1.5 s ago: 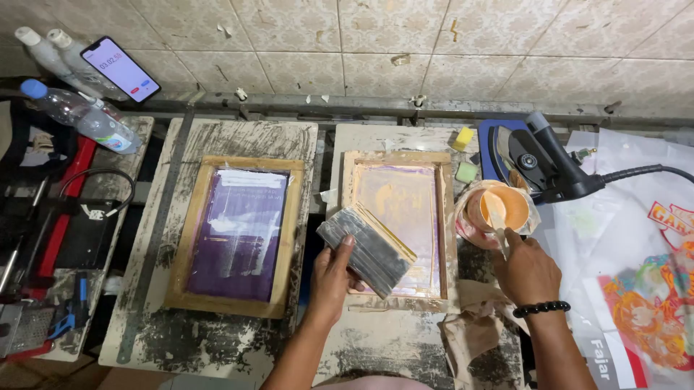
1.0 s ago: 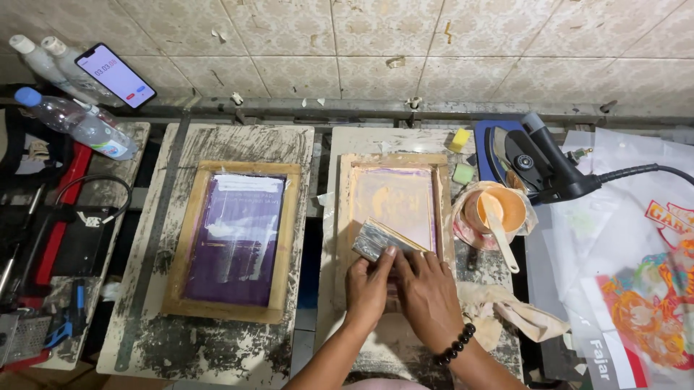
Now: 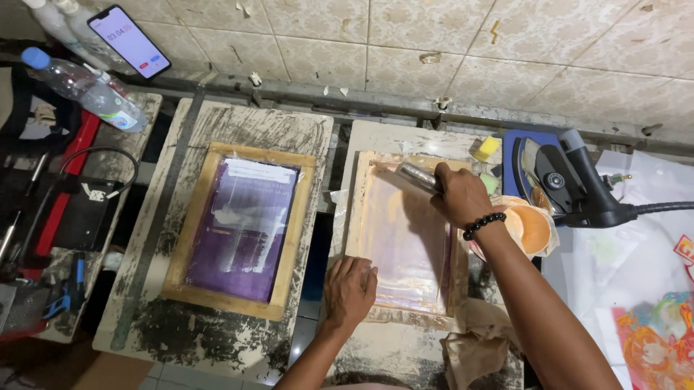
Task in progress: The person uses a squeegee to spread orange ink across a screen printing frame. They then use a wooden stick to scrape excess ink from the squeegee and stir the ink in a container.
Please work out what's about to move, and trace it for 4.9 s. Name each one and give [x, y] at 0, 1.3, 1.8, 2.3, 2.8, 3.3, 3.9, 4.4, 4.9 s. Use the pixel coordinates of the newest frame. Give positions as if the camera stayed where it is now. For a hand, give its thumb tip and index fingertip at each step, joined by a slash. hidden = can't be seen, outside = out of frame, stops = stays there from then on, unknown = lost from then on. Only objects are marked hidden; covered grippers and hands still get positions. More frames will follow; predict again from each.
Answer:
metal-handled squeegee: [426, 182] [420, 195] [415, 231] [411, 270] [405, 266] [395, 252] [395, 248] [439, 209] [410, 207]
left hand: [373, 269]/[370, 269] [374, 269]/[371, 269] [365, 267]/[370, 274] [353, 267]/[360, 277] [347, 266]/[358, 278] [347, 266]/[357, 278] [347, 268]/[356, 279] [350, 266]/[359, 277] [351, 263]/[359, 276]
right hand: [438, 198]/[439, 185] [433, 208]/[430, 198] [431, 244]/[431, 235] [422, 286]/[426, 276] [408, 291]/[414, 284] [397, 274]/[400, 267] [389, 256]/[396, 254] [438, 221]/[444, 215] [422, 215]/[414, 208]

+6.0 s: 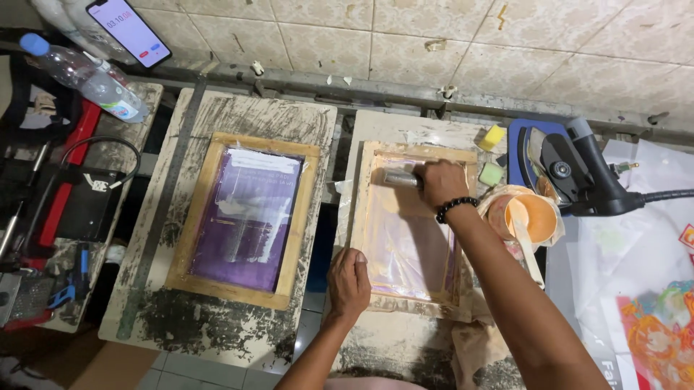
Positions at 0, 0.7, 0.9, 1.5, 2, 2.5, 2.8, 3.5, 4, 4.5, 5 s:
metal-handled squeegee: [412, 179] [411, 228] [416, 185] [413, 199] [411, 187] [413, 199] [411, 236] [410, 222] [411, 210] [402, 251] [436, 249]
left hand: [357, 253]/[364, 267] [364, 260]/[364, 269] [367, 259]/[366, 267] [361, 257]/[362, 270] [362, 257]/[363, 266] [362, 259]/[360, 268] [362, 259]/[362, 268] [363, 259]/[362, 269] [363, 258]/[361, 268] [362, 259]/[359, 269] [382, 312]/[370, 287]
right hand: [423, 188]/[422, 182] [421, 230]/[408, 223] [429, 180]/[419, 180] [423, 205]/[417, 202] [417, 186]/[417, 188] [421, 199]/[417, 192] [420, 230]/[421, 239] [417, 210]/[419, 222] [426, 207]/[411, 201] [418, 249]/[414, 254] [443, 266]/[445, 255]

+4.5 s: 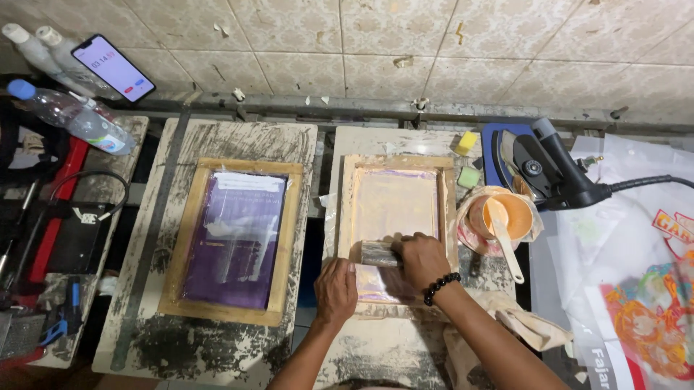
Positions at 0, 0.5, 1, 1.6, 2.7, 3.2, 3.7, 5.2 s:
metal-handled squeegee: [390, 255] [420, 249] [456, 232] [517, 205] [412, 208] [394, 233] [392, 225] [392, 210]
left hand: [350, 265]/[349, 275] [374, 315]/[361, 292] [366, 319]/[359, 304] [369, 301]/[358, 282] [363, 285]/[353, 267] [349, 269]/[345, 251] stops
right hand: [405, 251]/[402, 256] [428, 265]/[429, 254] [450, 243]/[468, 246] [512, 218]/[517, 211] [418, 222]/[414, 213] [407, 238]/[395, 219] [401, 219]/[395, 217] [400, 209]/[395, 204]

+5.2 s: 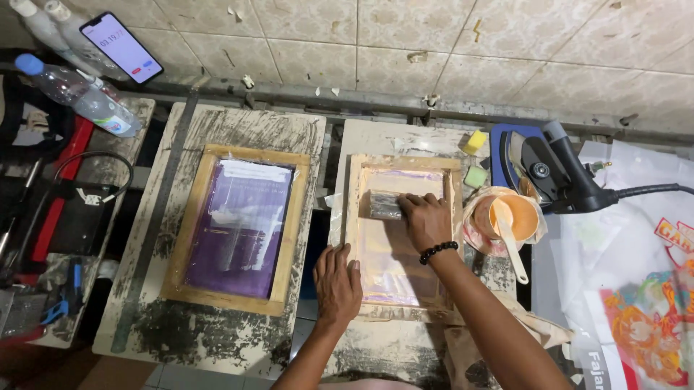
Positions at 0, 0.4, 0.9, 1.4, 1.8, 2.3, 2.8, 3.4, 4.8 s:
metal-handled squeegee: [398, 207] [398, 198] [400, 262] [397, 241] [394, 199] [400, 225] [401, 206] [400, 259] [396, 210]
right hand: [407, 206]/[401, 201] [418, 194]/[402, 192] [409, 258]/[411, 267] [408, 240]/[398, 231] [408, 197]/[403, 200] [410, 218]/[406, 221] [412, 199]/[404, 200] [414, 256]/[407, 260] [403, 211]/[400, 208]

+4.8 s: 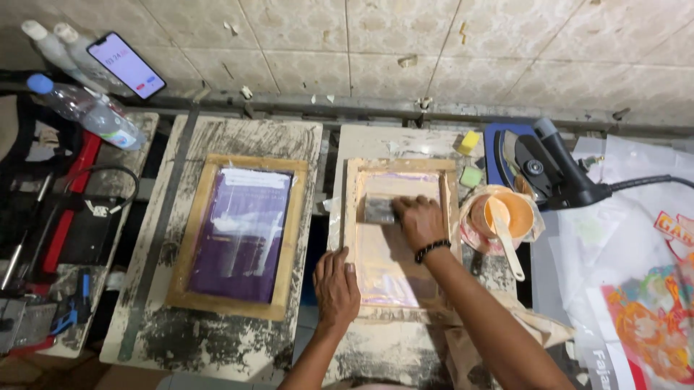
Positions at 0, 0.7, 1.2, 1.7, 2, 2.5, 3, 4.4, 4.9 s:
metal-handled squeegee: [393, 210] [390, 230] [393, 280] [400, 269] [394, 271] [399, 201] [414, 171] [391, 258] [382, 269]
left hand: [350, 265]/[349, 249] [348, 267]/[349, 252] [345, 265]/[349, 250] [345, 265]/[350, 250] [347, 264]/[350, 249] [347, 263]/[350, 248] [351, 266]/[349, 249] [362, 263]/[369, 258] [350, 250]/[339, 242]
right hand: [399, 211]/[397, 208] [399, 224]/[401, 227] [414, 282]/[413, 284] [406, 278]/[406, 266] [400, 282]/[400, 269] [408, 213]/[405, 199] [420, 185]/[432, 177] [381, 328]/[387, 301] [487, 252]/[523, 249]

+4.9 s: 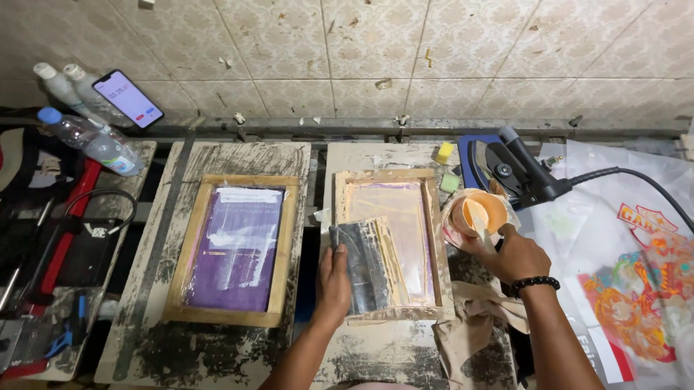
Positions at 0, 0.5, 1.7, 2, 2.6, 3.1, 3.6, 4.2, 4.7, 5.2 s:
metal-handled squeegee: [370, 265] [366, 264] [363, 261] [361, 259] [353, 247] [361, 257] stops
flat wooden stirring stick: [484, 232] [491, 203] [438, 250] [447, 272] [447, 300] [452, 233] [445, 249] [439, 295] [456, 240] [447, 258]
left hand: [339, 248]/[329, 245] [341, 238]/[341, 231] [339, 233]/[329, 231] [337, 231]/[333, 227] [331, 220]/[327, 218] [340, 226]/[330, 221] [338, 225]/[328, 222] [335, 223]/[324, 220] [341, 221]/[334, 217] [337, 222]/[327, 220]
right hand: [465, 243]/[498, 240] [525, 241]/[523, 252] [469, 263]/[466, 257] [472, 283]/[464, 275] [477, 308]/[475, 317] [482, 248]/[483, 245] [478, 264]/[475, 254] [471, 307]/[465, 304] [486, 259]/[485, 258] [476, 273]/[471, 266]

